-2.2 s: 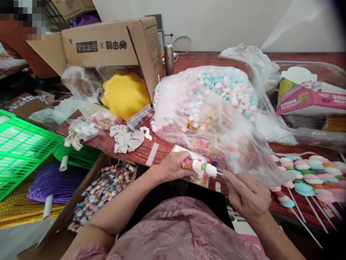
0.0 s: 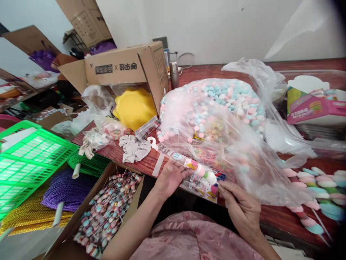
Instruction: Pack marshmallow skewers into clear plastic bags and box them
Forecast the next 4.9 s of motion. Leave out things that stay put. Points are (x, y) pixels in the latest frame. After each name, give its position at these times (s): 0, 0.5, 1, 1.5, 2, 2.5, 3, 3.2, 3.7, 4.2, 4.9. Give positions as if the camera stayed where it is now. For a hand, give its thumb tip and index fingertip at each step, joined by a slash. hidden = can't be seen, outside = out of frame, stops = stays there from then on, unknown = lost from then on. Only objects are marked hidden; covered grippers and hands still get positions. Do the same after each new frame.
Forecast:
marshmallow skewer with white and green end: (199, 170) (180, 166) (178, 165) (176, 165) (179, 165) (183, 161) (181, 164) (181, 164) (180, 165) (178, 159) (174, 163)
clear printed candy bag: (181, 159) (166, 154) (167, 155) (165, 156) (168, 157) (171, 156) (171, 156) (171, 158) (170, 156) (165, 152) (162, 156)
left hand: (173, 168)/(183, 160) (173, 144)/(171, 157) (171, 145)/(174, 159) (157, 144)/(169, 155) (168, 149)/(176, 161) (165, 146)/(186, 157) (179, 151)/(183, 149) (179, 151)/(175, 158) (181, 158)/(179, 165) (164, 146)/(169, 149) (153, 144)/(163, 157)
right hand: (221, 189)/(218, 186) (200, 182)/(195, 182) (198, 183)/(189, 176) (197, 182)/(190, 178) (196, 183)/(191, 181) (200, 173)/(198, 178) (202, 181)/(194, 176) (203, 180)/(194, 175) (193, 178)/(190, 183) (196, 170)/(190, 169) (190, 174)/(189, 180)

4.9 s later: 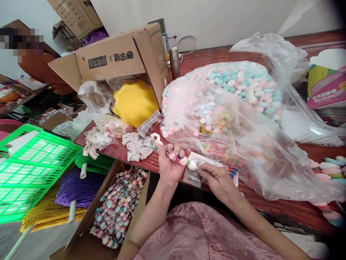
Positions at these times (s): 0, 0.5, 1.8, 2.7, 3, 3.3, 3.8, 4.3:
marshmallow skewer with white and green end: (182, 160) (184, 160) (191, 160) (183, 160) (185, 161) (185, 161) (189, 163) (190, 160)
clear printed candy bag: (169, 153) (172, 154) (179, 153) (175, 156) (177, 157) (177, 156) (180, 156) (181, 155)
left hand: (158, 141)/(170, 154) (172, 142)/(179, 153) (187, 147)/(189, 154) (170, 143)/(176, 154) (174, 144)/(180, 157) (170, 142)/(179, 152) (179, 147)/(185, 157) (178, 143)/(186, 154)
right hand: (199, 170)/(198, 177) (209, 174)/(201, 174) (210, 167)/(206, 170) (199, 171)/(197, 178) (199, 169)/(197, 174) (206, 170)/(200, 171) (198, 170)/(204, 182) (214, 165)/(205, 164)

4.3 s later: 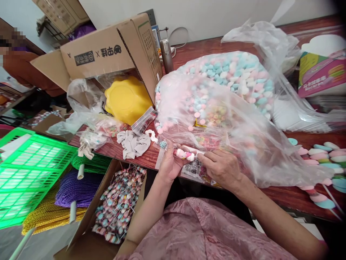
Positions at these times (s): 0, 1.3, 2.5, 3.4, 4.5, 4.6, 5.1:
marshmallow skewer with white and green end: (184, 155) (185, 157) (175, 146) hidden (181, 148) (178, 142) (181, 125)
clear printed candy bag: (175, 150) (174, 151) (173, 141) (191, 167) (184, 144) (181, 138) (181, 120)
left hand: (171, 139)/(179, 148) (174, 142)/(183, 150) (189, 151)/(191, 163) (194, 175)/(193, 183) (175, 155)/(175, 165) (174, 151)/(174, 160) (184, 140)/(185, 142)
right hand: (207, 157)/(198, 157) (196, 163)/(194, 168) (200, 171)/(195, 161) (195, 168)/(194, 170) (204, 122)/(203, 124) (203, 124)/(201, 127) (212, 127)/(213, 130)

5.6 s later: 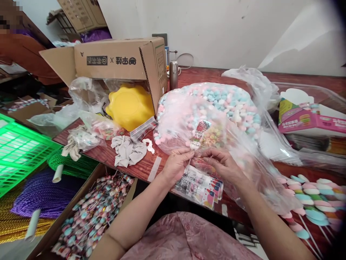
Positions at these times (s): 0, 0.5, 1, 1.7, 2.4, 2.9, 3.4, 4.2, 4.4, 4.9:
marshmallow skewer with white and green end: (198, 139) (193, 144) (193, 151) (197, 157) (211, 248) (199, 220) (190, 199) (138, 199) hidden hidden
clear printed candy bag: (200, 134) (196, 140) (195, 149) (200, 154) (217, 251) (202, 225) (190, 205) (135, 198) hidden hidden
gold twist tie: (195, 152) (189, 157) (180, 159) (183, 163) (188, 207) (189, 186) (190, 168) hidden hidden hidden
left hand: (200, 153)/(198, 154) (193, 157)/(191, 162) (188, 164)/(188, 173) (186, 168)/(184, 179) (190, 231)/(184, 226) (188, 178)/(187, 182) unknown
right hand: (201, 159)/(199, 160) (196, 162)/(190, 165) (189, 164)/(181, 161) (189, 172)/(190, 173) (200, 228)/(186, 232) (198, 168)/(198, 175) (196, 175)/(195, 182) (159, 206)/(160, 206) (203, 214)/(193, 217) (311, 245)/(307, 243)

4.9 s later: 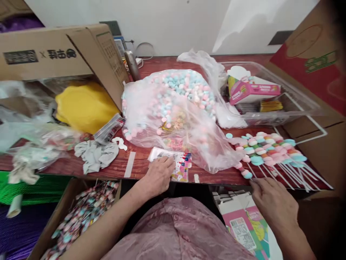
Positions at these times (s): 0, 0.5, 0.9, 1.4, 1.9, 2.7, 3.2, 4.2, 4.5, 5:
marshmallow skewer with pink and blue end: hidden hidden (197, 158) (188, 158) (190, 153) (192, 158) (190, 158) (192, 161) (192, 161) (178, 164)
left hand: (166, 175)/(174, 167) (164, 164)/(171, 161) (164, 167)/(168, 168) (161, 162)/(162, 167) (161, 159)/(163, 160) (163, 162)/(164, 163) stops

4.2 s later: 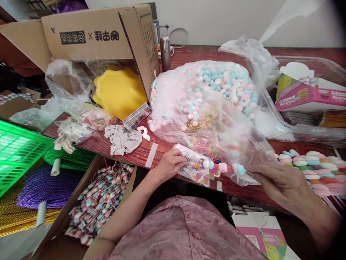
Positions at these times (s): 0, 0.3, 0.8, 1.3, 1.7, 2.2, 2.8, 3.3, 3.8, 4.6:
marshmallow skewer with pink and blue end: (223, 168) (225, 168) (209, 168) (215, 169) (220, 171) (212, 178) (208, 170) (196, 175) (193, 173) (183, 181)
clear printed candy bag: (196, 159) (197, 159) (195, 160) (197, 160) (196, 159) (193, 171) (194, 167) (188, 174) (187, 174) (182, 181)
left hand: (188, 163)/(187, 164) (188, 164)/(187, 165) (188, 163)/(188, 164) (186, 161)/(186, 163) (188, 161)/(183, 161) (189, 165)/(186, 167) (188, 169)/(187, 168) (202, 192)/(192, 179) (204, 198)/(196, 183) (198, 197)/(198, 180)
right hand: (256, 172)/(248, 172) (257, 170)/(251, 175) (225, 173)/(221, 180) unknown

